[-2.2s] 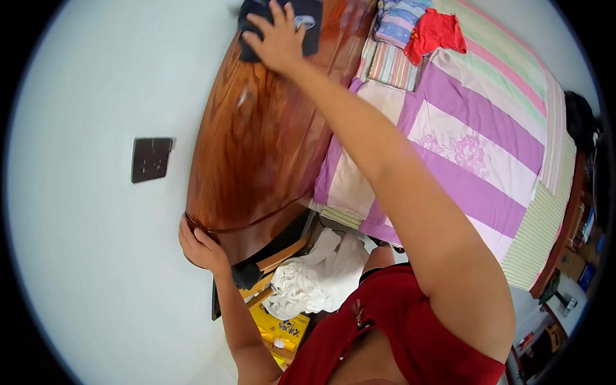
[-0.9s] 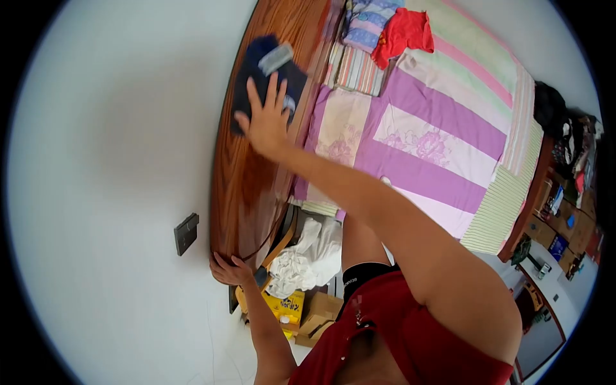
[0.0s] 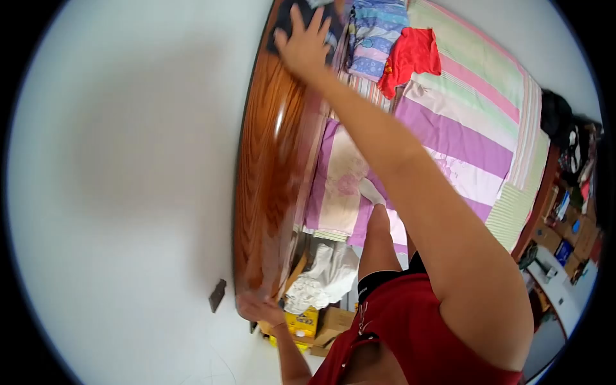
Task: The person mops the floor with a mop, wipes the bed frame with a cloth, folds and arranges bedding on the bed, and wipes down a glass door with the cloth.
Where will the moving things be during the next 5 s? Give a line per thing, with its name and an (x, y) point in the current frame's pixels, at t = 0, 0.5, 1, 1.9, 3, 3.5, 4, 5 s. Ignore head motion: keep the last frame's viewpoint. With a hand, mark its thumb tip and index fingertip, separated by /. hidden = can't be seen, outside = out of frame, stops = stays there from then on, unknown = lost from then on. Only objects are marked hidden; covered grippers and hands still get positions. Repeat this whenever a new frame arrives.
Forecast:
dark navy cleaning cloth: (306, 27) (331, 59) (346, 40) outside outside outside outside outside
left hand: (264, 296)/(244, 293) (308, 17)/(301, 1) (313, 17)/outside (311, 18)/outside (317, 20)/outside outside outside outside
right hand: (276, 35)/(296, 8) (313, 64)/(331, 53) (341, 36)/(345, 32) outside outside outside outside outside

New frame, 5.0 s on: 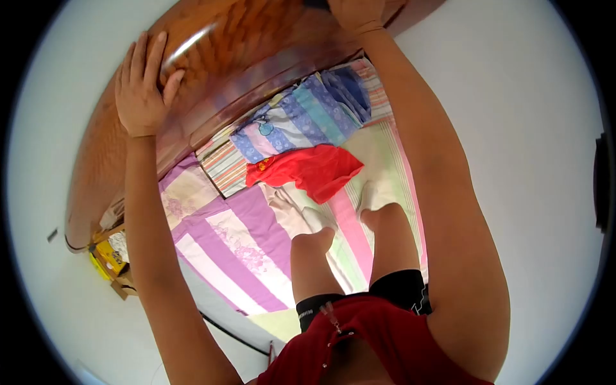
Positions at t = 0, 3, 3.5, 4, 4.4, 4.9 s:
red pillow towel with heart emblem: (310, 169) hidden (301, 156) (318, 141) (320, 169) (304, 126)

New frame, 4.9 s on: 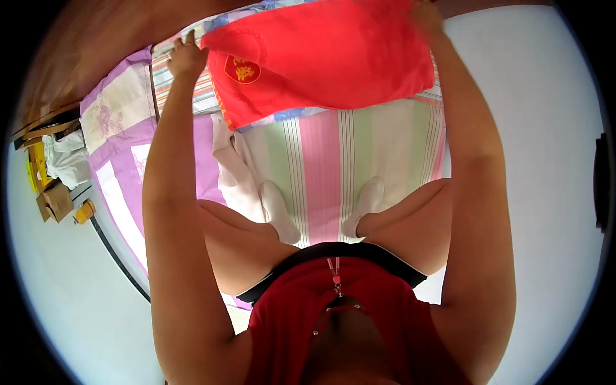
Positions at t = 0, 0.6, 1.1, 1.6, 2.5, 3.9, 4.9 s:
red pillow towel with heart emblem: (322, 58) (315, 61) (315, 61) (339, 46) (305, 48) (305, 48) (301, 62)
blue patterned pillow: (289, 115) (289, 115) (248, 116) (272, 65) (245, 94) (253, 105) (272, 5)
purple and white striped sheet: (140, 188) (140, 188) (150, 193) (149, 189) (186, 220) (190, 201) (161, 192)
left hand: (204, 46)/(191, 31) (209, 159)/(215, 157) (219, 140)/(219, 139) (244, 148)/(245, 140) (258, 220)/(254, 219) (263, 243)/(263, 242) (215, 132)/(222, 124)
right hand: (416, 10)/outside (274, 149)/(263, 145) (261, 123)/(239, 116) (273, 68)/(277, 65) (234, 122)/(233, 123) (268, 127)/(245, 106) (356, 10)/outside

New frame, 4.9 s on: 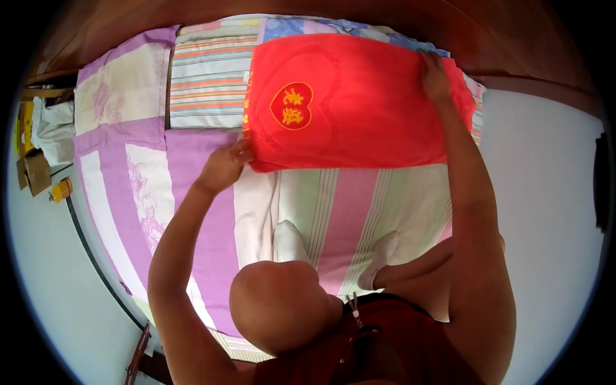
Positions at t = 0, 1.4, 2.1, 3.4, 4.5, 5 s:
blue patterned pillow: (346, 29) (341, 158) (339, 167) hidden hidden hidden
left hand: (244, 161)/(254, 154) (286, 106)/(273, 95) (264, 123)/(240, 90) (155, 181)/(146, 167) unknown
right hand: (424, 65)/(420, 48) (443, 108)/(454, 107) (414, 118)/(431, 99) unknown

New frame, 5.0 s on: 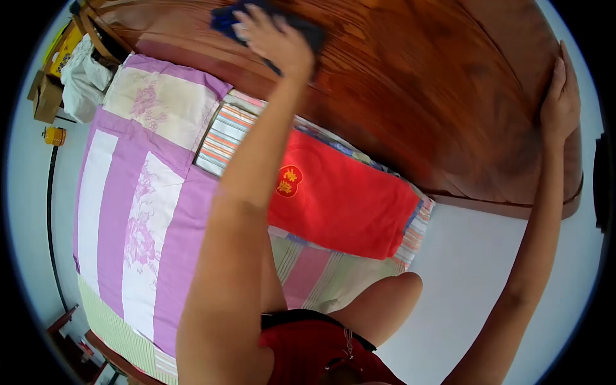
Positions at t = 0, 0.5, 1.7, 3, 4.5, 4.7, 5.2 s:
dark navy cleaning cloth: (269, 33) (333, 105) (358, 138) outside (314, 42) (315, 40) (244, 51)
left hand: (277, 22)/(250, 10) (336, 104)/(321, 97) (337, 125)/(347, 121) outside (353, 39)/(317, 24) (349, 45)/(322, 22) (222, 38)/(220, 45)
right hand: (559, 62)/(559, 42) (559, 67)/(560, 54) (555, 83)/(565, 72) (557, 58)/(560, 41) unknown

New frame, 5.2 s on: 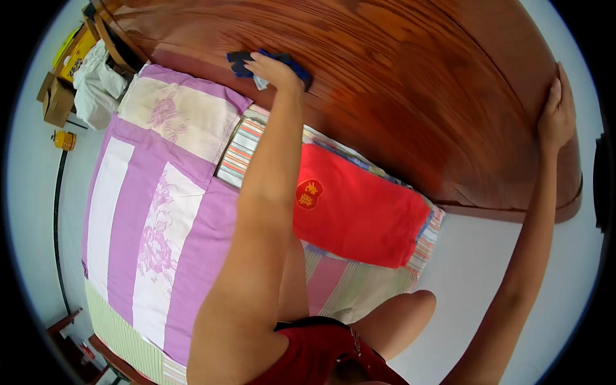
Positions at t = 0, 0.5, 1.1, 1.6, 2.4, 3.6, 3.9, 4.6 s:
dark navy cleaning cloth: (270, 69) (449, 157) (470, 114) (500, 123) (543, 187) (493, 211) (427, 168) (428, 184)
left hand: (251, 56)/(246, 61) (425, 144)/(441, 137) (490, 124)/(458, 85) (529, 84)/(503, 84) (532, 90)/(548, 60) (531, 93)/(545, 64) stops
right hand: (557, 80)/(559, 63) (561, 83)/(566, 74) (567, 101)/(580, 90) (481, 118)/(510, 94) (544, 173)/(558, 171) (488, 197)/(500, 203) (442, 169)/(431, 171) (441, 191)/(436, 181)

